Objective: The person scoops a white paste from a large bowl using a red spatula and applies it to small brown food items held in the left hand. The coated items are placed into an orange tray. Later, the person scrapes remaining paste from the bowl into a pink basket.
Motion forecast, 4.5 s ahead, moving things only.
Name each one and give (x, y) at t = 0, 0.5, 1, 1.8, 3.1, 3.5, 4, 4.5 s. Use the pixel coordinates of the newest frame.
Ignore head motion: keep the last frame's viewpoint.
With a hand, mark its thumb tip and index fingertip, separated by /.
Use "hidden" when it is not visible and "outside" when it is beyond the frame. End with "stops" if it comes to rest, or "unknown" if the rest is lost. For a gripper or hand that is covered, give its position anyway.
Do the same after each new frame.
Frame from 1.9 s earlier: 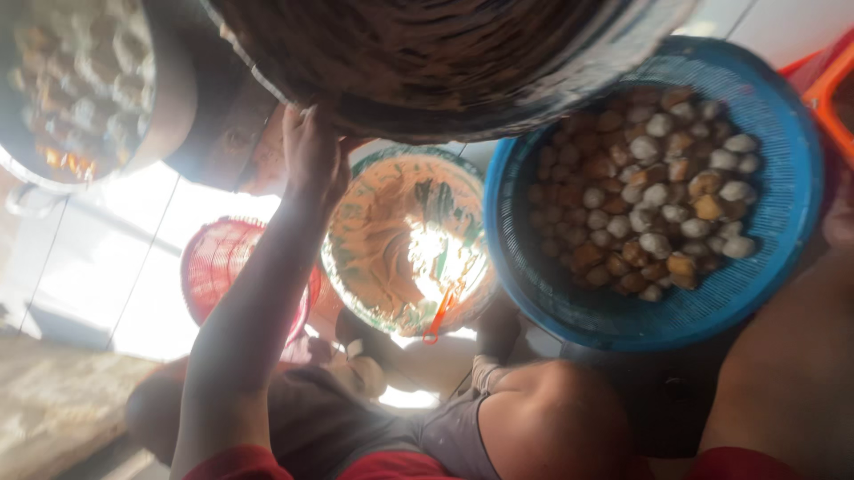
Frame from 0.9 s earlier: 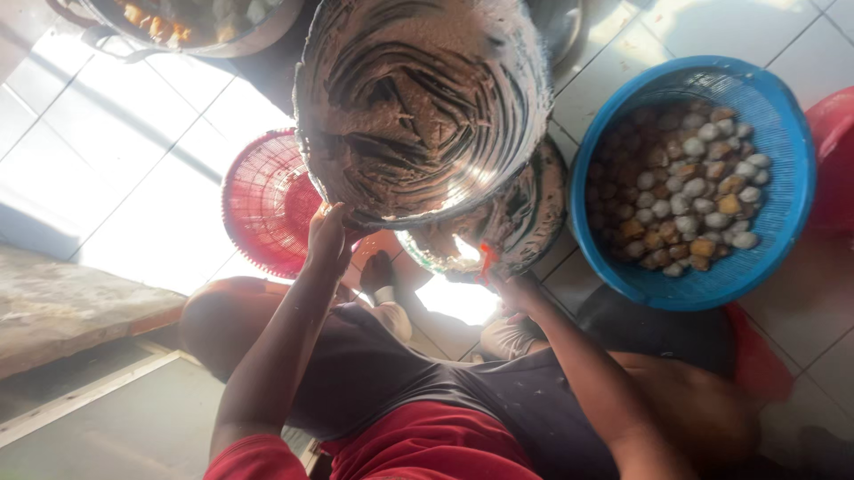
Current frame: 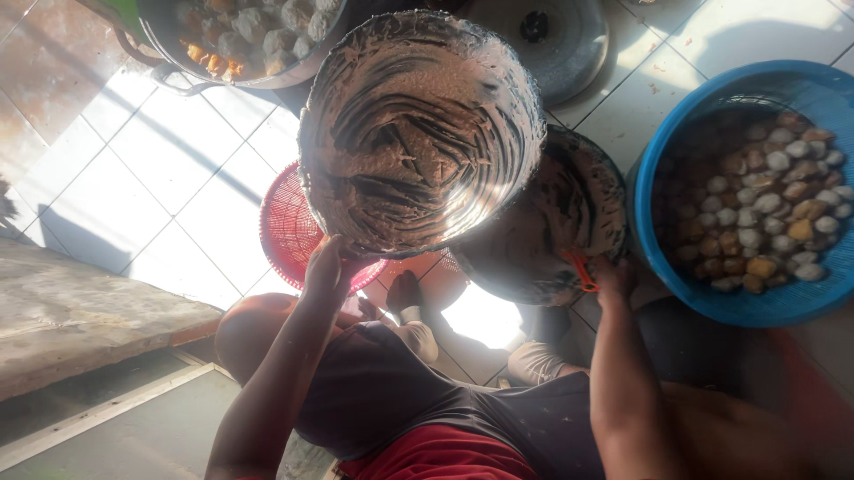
large black paste-smeared tub: (420, 133) (468, 149) (484, 171) (495, 178) (484, 160) (492, 170) (501, 172) (501, 185)
green basin with paste: (544, 220) (639, 249) (660, 252) (647, 247) stops
red-orange plastic spatula: (578, 267) (694, 286) (704, 280) (688, 243) (541, 161) (487, 216) (448, 223) (489, 201)
left hand: (345, 237)/(358, 236) (402, 248)/(410, 248) (449, 271)/(450, 268) (431, 261)/(425, 249) (402, 224)/(385, 209) (413, 225)/(402, 208) (428, 236)/(414, 222) (456, 251)/(428, 235)
right hand: (597, 251)/(605, 251) (705, 268)/(731, 270) (721, 287)/(776, 277) (684, 256)/(696, 268) (539, 185)/(550, 173) (499, 221)/(502, 220) (451, 233)/(451, 234) (495, 219)/(498, 219)

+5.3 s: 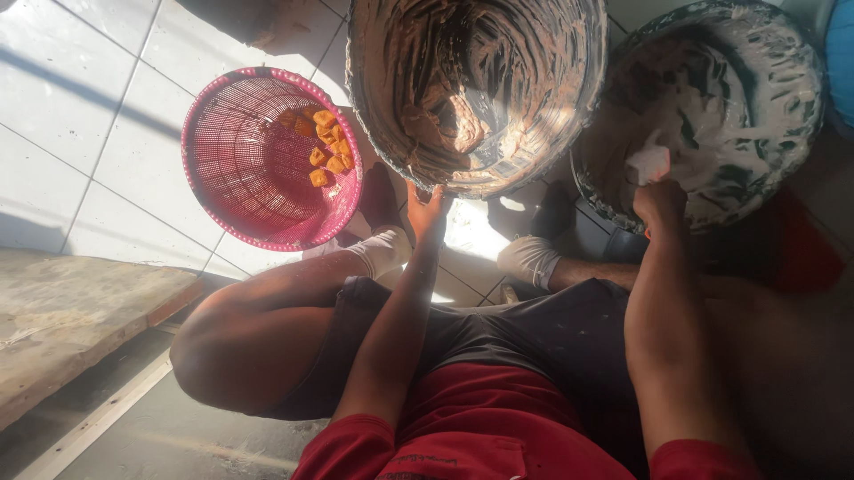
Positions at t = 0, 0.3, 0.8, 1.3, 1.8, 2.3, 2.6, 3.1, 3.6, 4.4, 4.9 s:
large black paste-smeared tub: (476, 77) (475, 78) (490, 55) (504, 60) (456, 65) (487, 73) (490, 69) (502, 66) (473, 84) (490, 83) (492, 73)
red-orange plastic spatula: (651, 169) (577, 64) (460, 124) (414, 134) (598, 51) (551, 54) (480, 148) (421, 139) (504, 105) (550, 68) (473, 106)
left hand: (435, 186)/(407, 169) (376, 155)/(375, 143) (382, 152)/(378, 142) (398, 154)/(394, 146) (378, 159)/(354, 148) (427, 184)/(404, 177) (387, 170)/(382, 164) (403, 172)/(397, 161) (426, 182)/(410, 181) (421, 181)/(407, 174) (395, 167)/(383, 152)
right hand: (650, 175)/(662, 172) (583, 110)/(592, 100) (476, 131)/(480, 127) (428, 150)/(425, 148) (592, 93)/(590, 84) (562, 99)/(570, 88) (496, 148)/(502, 149) (428, 156)/(434, 159) (520, 139)/(530, 140) (565, 108)/(569, 92) (486, 121)/(490, 115)

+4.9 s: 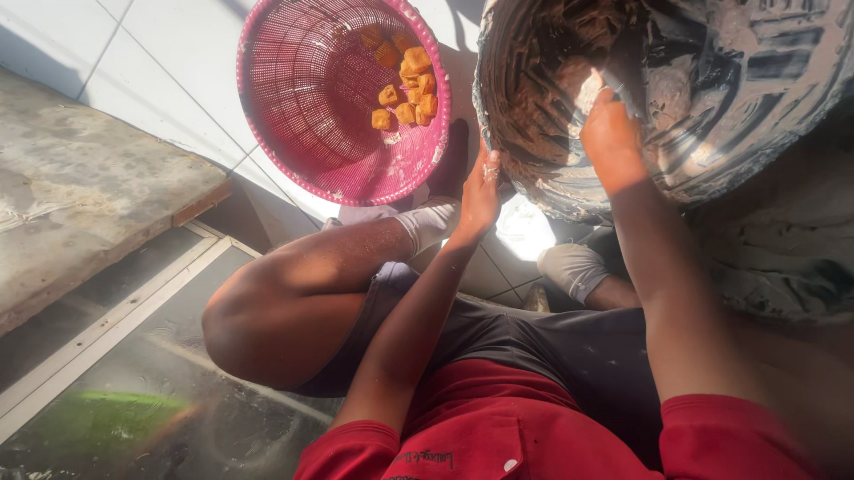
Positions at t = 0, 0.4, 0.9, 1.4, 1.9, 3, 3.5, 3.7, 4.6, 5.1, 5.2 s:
large black paste-smeared tub: (654, 83) (665, 82) (616, 78) (646, 59) (663, 39) (654, 36) (644, 50) (646, 47) (665, 78) (679, 77) (684, 75)
red-orange plastic spatula: (587, 91) (536, 160) (654, 111) outside outside (534, 26) (762, 117) outside (702, 90) (554, 139) (537, 129)
left hand: (493, 155)/(481, 129) (506, 168)/(497, 144) (481, 193)/(502, 180) (480, 115)/(477, 96) (501, 163)/(490, 140) (496, 122)/(481, 91) (548, 169)/(522, 143) (548, 164)/(518, 141) (499, 167)/(483, 133) (507, 179)/(497, 134) (509, 182)/(500, 133)
right hand: (595, 113)/(601, 107) (549, 178)/(551, 178) (654, 159)/(639, 168) (795, 173)/(815, 153) (689, 31)/outside (539, 66)/(538, 64) (738, 160)/(738, 148) (835, 204)/(841, 188) (713, 113)/(720, 112) (570, 151)/(573, 149) (558, 152)/(561, 151)

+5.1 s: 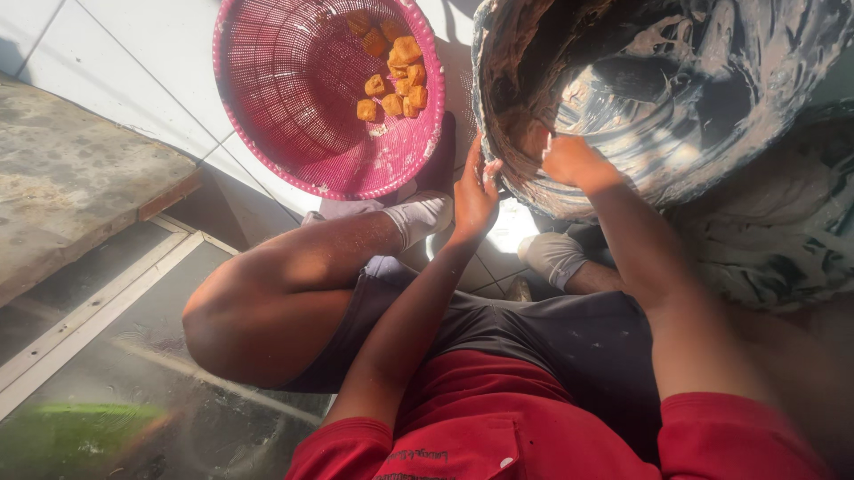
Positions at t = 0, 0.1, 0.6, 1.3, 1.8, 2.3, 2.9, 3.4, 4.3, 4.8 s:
large black paste-smeared tub: (651, 83) (656, 81) (634, 67) (618, 52) (596, 81) (611, 77) (610, 83) (591, 73) (618, 72) (634, 52)
red-orange plastic spatula: (531, 139) (515, 129) (498, 92) (761, 243) (618, 63) (511, 142) (482, 134) (747, 131) (586, 79) (500, 127)
left hand: (485, 180)/(476, 135) (487, 183)/(478, 134) (505, 171)/(481, 139) (503, 134)/(486, 106) (508, 203)/(478, 182) (479, 181)/(479, 164) (484, 181)/(476, 163) (493, 192)/(476, 162) (465, 151)/(454, 128) (475, 148)/(463, 127)
right hand: (547, 151)/(550, 149) (535, 152)/(538, 151) (511, 122)/(508, 119) (776, 238)/(768, 246) (625, 98)/(638, 78) (539, 147)/(541, 147) (490, 153)/(489, 157) (716, 179)/(692, 187) (590, 118)/(600, 97) (508, 141)/(510, 141)

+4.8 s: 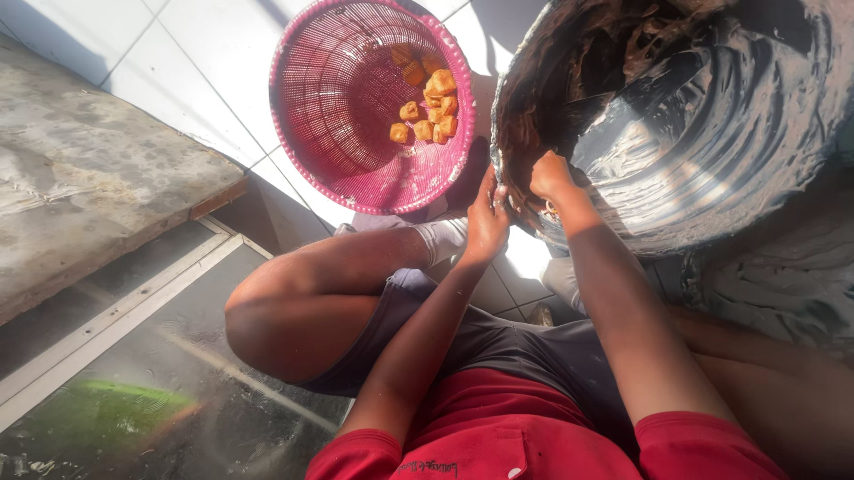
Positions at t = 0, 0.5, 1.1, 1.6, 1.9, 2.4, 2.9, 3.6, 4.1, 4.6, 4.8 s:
large black paste-smeared tub: (674, 101) (668, 108) (624, 105) (634, 106) (667, 118) (661, 120) (641, 112) (639, 128) (669, 100) (658, 122) (643, 128)
red-orange plastic spatula: (528, 155) (522, 127) outside (643, 130) (550, 160) (507, 153) (821, 155) (652, 124) (532, 117) (506, 159) (518, 171)
left hand: (501, 185)/(490, 161) (500, 183)/(492, 159) (487, 172)/(479, 150) (501, 208)/(490, 188) (497, 175)/(485, 148) (498, 179)/(488, 153) (493, 174)/(480, 151) (512, 209)/(494, 183) (485, 158)/(482, 133) (488, 167)/(485, 146) (493, 189)/(490, 168)
right hand: (535, 169)/(537, 168) (528, 157)/(522, 164) outside/(843, 281) (644, 168)/(654, 160) (563, 184)/(565, 182) (510, 160)/(507, 165) (769, 209)/(740, 213) (642, 154)/(650, 139) (542, 133)/(550, 114) (515, 181)/(515, 182) (530, 196)/(527, 205)

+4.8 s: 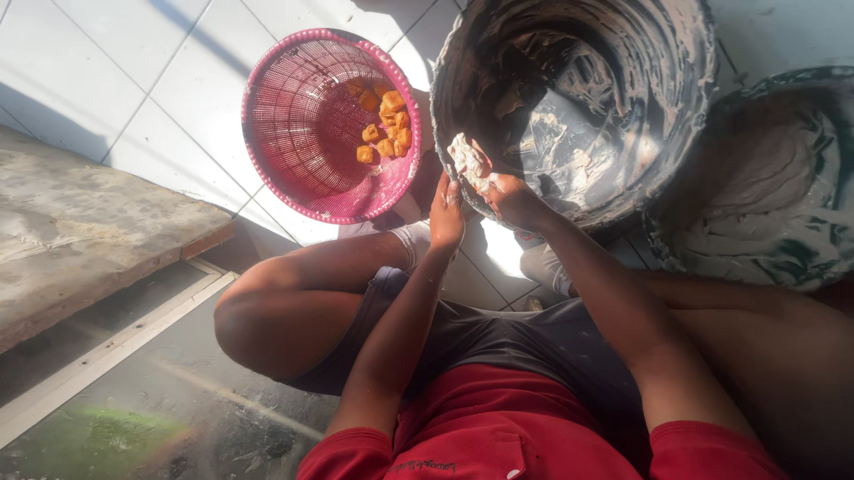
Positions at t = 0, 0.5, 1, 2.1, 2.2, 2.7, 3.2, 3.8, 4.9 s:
large black paste-smeared tub: (574, 104) (558, 82) (570, 96) (590, 84) (591, 86) (597, 91) (568, 62) (583, 86) (585, 91)
red-orange plastic spatula: (471, 163) (842, 145) (552, 132) (562, 98) (532, 115) (461, 120) outside (579, 119) (564, 98)
left hand: (454, 184)/(450, 169) (437, 150)/(427, 134) (477, 196)/(459, 185) (447, 169)/(438, 151) (450, 160)/(442, 139) (463, 164)/(454, 148) (472, 157)/(452, 139) (481, 190)/(467, 176) (468, 190)/(456, 173)
right hand: (486, 182)/(488, 193) (777, 170)/(770, 173) (563, 157)/(568, 151) (559, 130)/(573, 100) (542, 138)/(550, 128) (463, 137)/(466, 144) (786, 161)/(796, 142) (590, 140)/(593, 129) (568, 129)/(573, 129)

